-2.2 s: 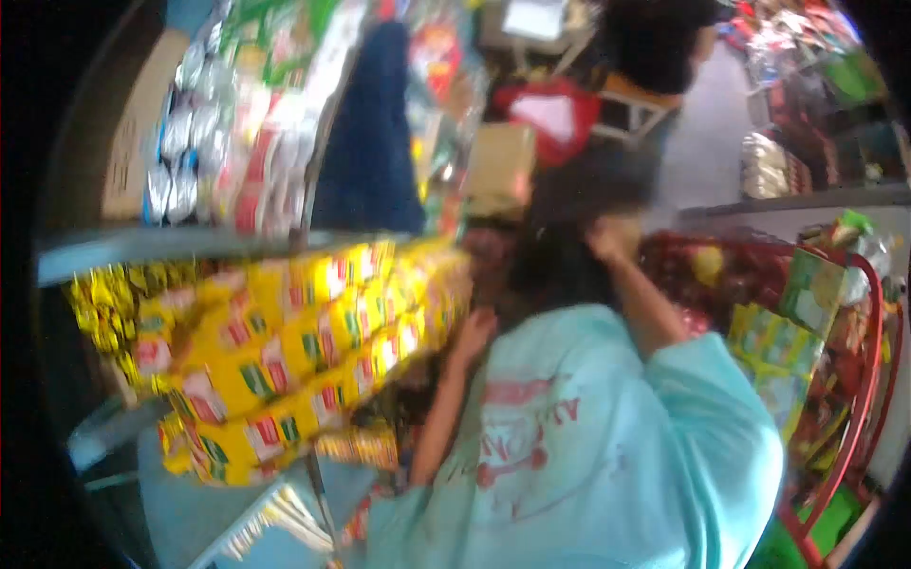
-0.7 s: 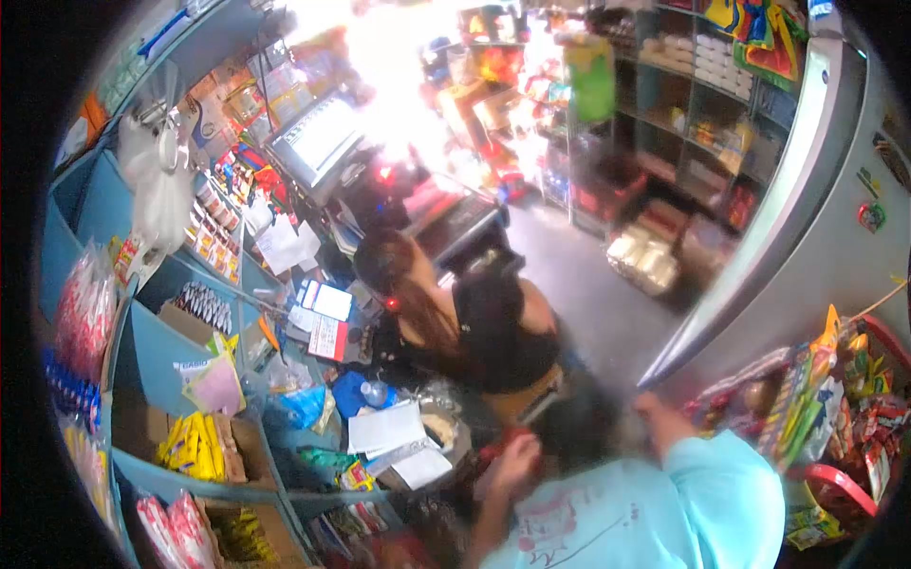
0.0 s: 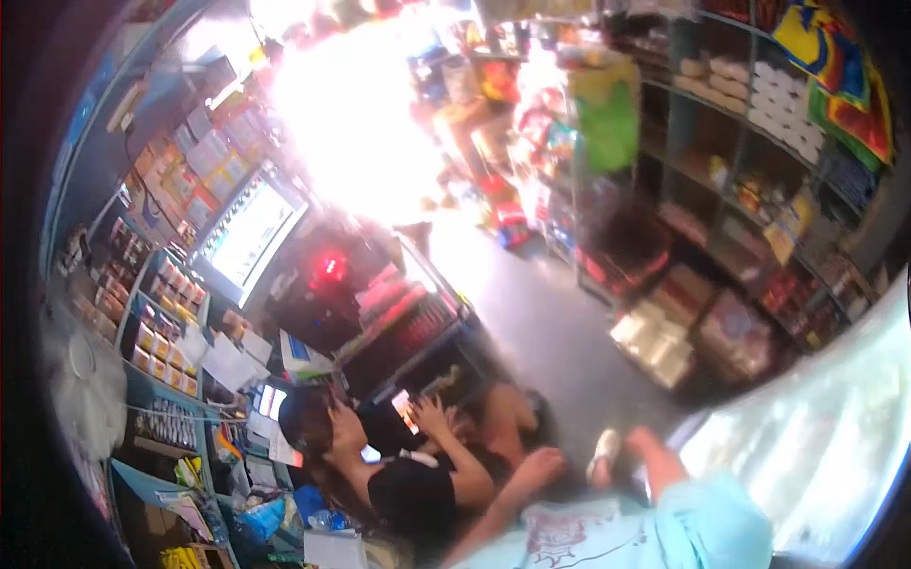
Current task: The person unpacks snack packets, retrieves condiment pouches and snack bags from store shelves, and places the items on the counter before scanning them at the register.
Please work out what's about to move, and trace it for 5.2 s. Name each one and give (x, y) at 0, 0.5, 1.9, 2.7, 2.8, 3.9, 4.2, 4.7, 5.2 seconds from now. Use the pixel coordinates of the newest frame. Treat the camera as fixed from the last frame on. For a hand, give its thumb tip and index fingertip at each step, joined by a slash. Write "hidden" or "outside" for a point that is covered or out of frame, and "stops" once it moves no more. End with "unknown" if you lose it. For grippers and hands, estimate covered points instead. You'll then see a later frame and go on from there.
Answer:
left hand: (559, 458)/(562, 454) (556, 331)/(554, 330) (411, 172)/(412, 176) (365, 166)/(365, 169) (375, 179)/(376, 182) (368, 185)/(370, 188) (384, 199)/(386, 203) (367, 184)/(368, 187) (384, 198)/(385, 202)
right hand: (619, 435)/(624, 439) (618, 338)/(622, 341) (453, 159)/(455, 162) (428, 156)/(429, 157) (416, 151)/(419, 153) (366, 125)/(365, 122) (369, 125)/(366, 124) (360, 112)/(361, 111) (363, 123)/(362, 117)

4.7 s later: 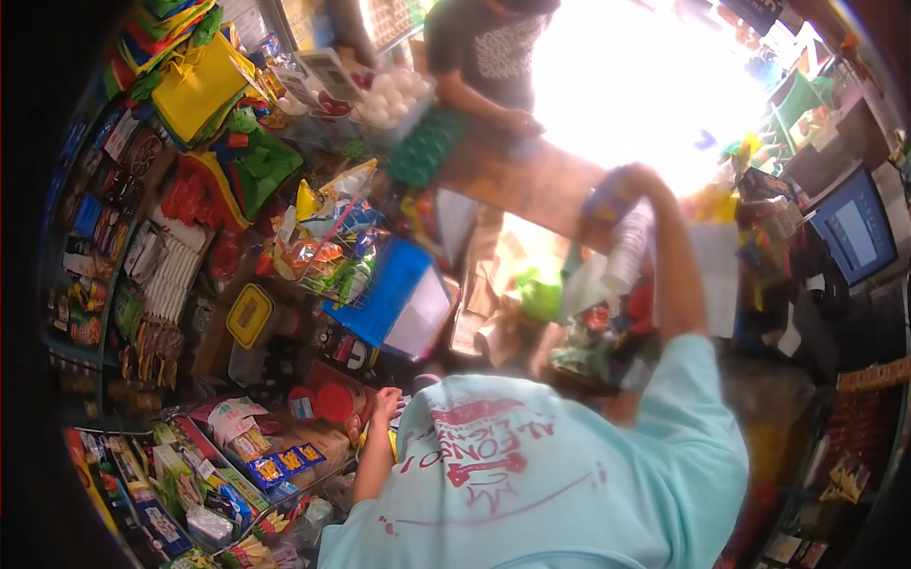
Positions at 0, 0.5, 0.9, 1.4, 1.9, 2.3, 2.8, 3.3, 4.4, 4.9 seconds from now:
left hand: (400, 391)/(400, 391) (403, 435)/(400, 435) (405, 388)/(403, 389) (416, 388)/(414, 390) (424, 372)/(421, 372) (427, 344)/(426, 343) (425, 375)/(423, 378) (524, 243)/(522, 203) (531, 237)/(531, 210) (525, 205)/(521, 238)
right hand: (619, 182)/(625, 178) (587, 214)/(607, 188) (537, 247)/(551, 212) (543, 238)/(551, 210) (541, 236)/(547, 211) (539, 246)/(553, 211) (536, 248)/(551, 221) (534, 249)/(547, 224) (540, 247)/(554, 222) (578, 235)/(562, 254)

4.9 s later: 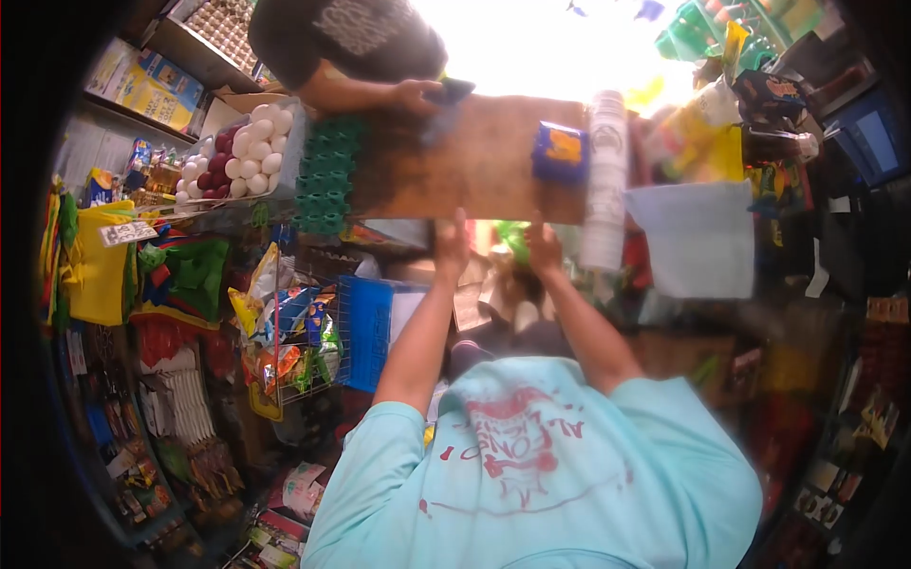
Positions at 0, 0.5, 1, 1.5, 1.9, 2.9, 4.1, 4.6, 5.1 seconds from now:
left hand: (458, 208)/(472, 238) (461, 205)/(470, 226) (455, 208)/(478, 235) (486, 261)/(490, 250) (507, 267)/(504, 257) (457, 446)/(450, 441) outside outside (441, 567)/(439, 562)
right hand: (537, 214)/(527, 233) (530, 222)/(527, 226) (530, 212)/(527, 220) (499, 277)/(501, 287) (513, 273)/(509, 287) (502, 369)/(499, 347) (465, 554)/(463, 549) (439, 473)/(436, 463) (435, 439)/(440, 430)

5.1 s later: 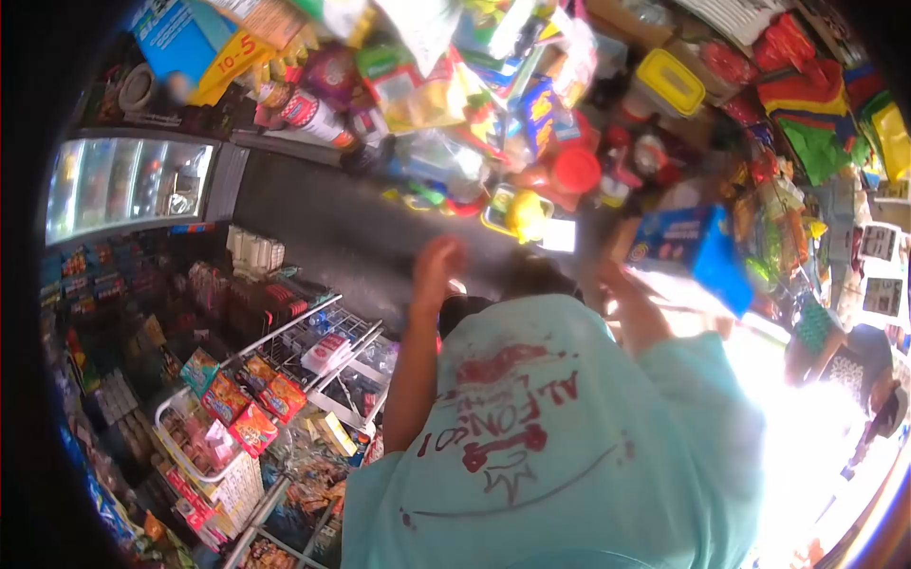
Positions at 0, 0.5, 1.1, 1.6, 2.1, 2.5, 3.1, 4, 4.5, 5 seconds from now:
left hand: (449, 243)/(454, 237) (376, 300)/(381, 295) (340, 271)/(343, 267) (282, 279)/(288, 274) (209, 244)/(216, 240) (153, 215)/(158, 211) (150, 118)/(153, 116) (202, 41)/(202, 43) (204, 29)/(205, 31) (208, 27)/(209, 31)
right hand: (587, 268)/(590, 274) (488, 228)/(495, 227) (432, 240)/(443, 238) (398, 222)/(409, 227) (301, 198)/(312, 207) (207, 167)/(216, 167) (179, 101)/(181, 102) unknown

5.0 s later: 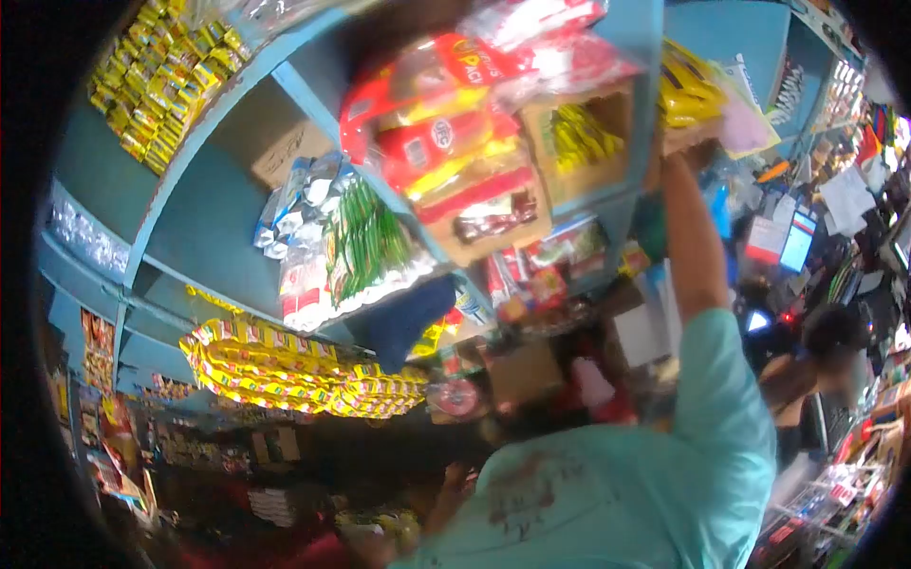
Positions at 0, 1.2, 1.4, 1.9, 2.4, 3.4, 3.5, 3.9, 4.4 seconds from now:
dark red condiment sachet: hidden (548, 365) (513, 385) (425, 389) (385, 392) (357, 409) (354, 411) (360, 371) (310, 381)
red and white condiment pouches: (305, 284) (305, 284) (305, 284) (305, 284) (305, 284) (314, 296) (316, 295) (306, 298) (303, 335)
left hand: (473, 458)/(476, 461) (545, 342)/(557, 343) (501, 365)/(518, 363) (420, 375)/(432, 371) (386, 402)/(397, 386) (355, 377)/(367, 361) (354, 379)/(368, 362) (362, 377)/(371, 365) (292, 367)/(300, 345)
right hand: (648, 125)/(652, 116) (559, 373)/(562, 358) (531, 394)/(536, 370) (438, 401)/(433, 371) (292, 328)/(281, 316) (294, 323)/(290, 306) (297, 322)/(293, 309) (283, 298)/(290, 300) (293, 366)/(290, 361)

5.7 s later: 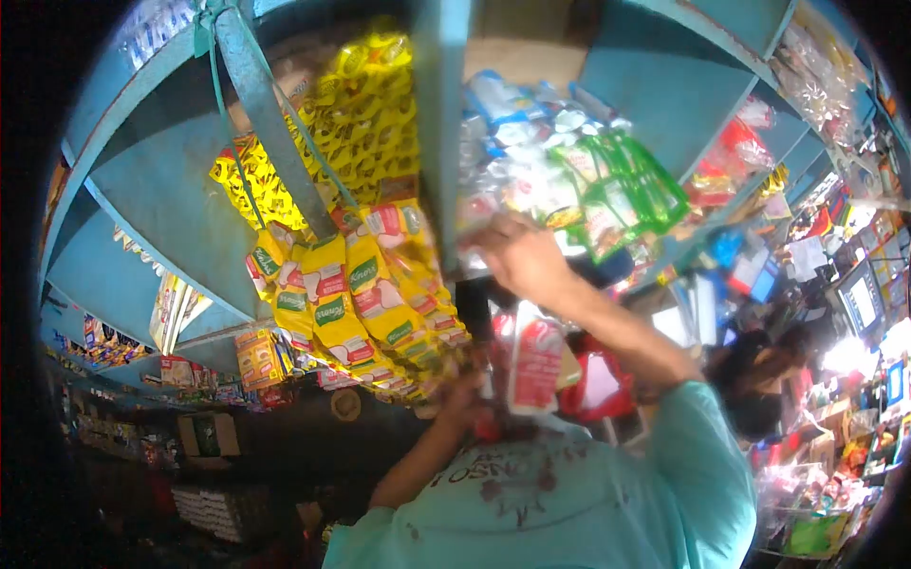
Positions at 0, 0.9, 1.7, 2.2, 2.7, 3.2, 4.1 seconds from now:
dark red condiment sachet: (484, 398) (505, 383) (587, 390) (740, 425) (794, 502) (800, 537) (835, 450)
red and white condiment pouches: (530, 358) (537, 332) (595, 408) (704, 423) (769, 507) (778, 548) (830, 464)
left hand: (457, 366)/(490, 353) (491, 351)/(522, 336) (594, 381)/(601, 374) (748, 423)/(743, 417) (790, 511)/(794, 507) (801, 540)/(797, 543) (839, 440)/(837, 449)
right hand: (485, 252)/(482, 243) (561, 292)/(557, 285) (651, 396)/(636, 388) (740, 429)/(730, 421) (775, 520)/(777, 507) (787, 555)/(786, 546) (843, 459)/(840, 454)

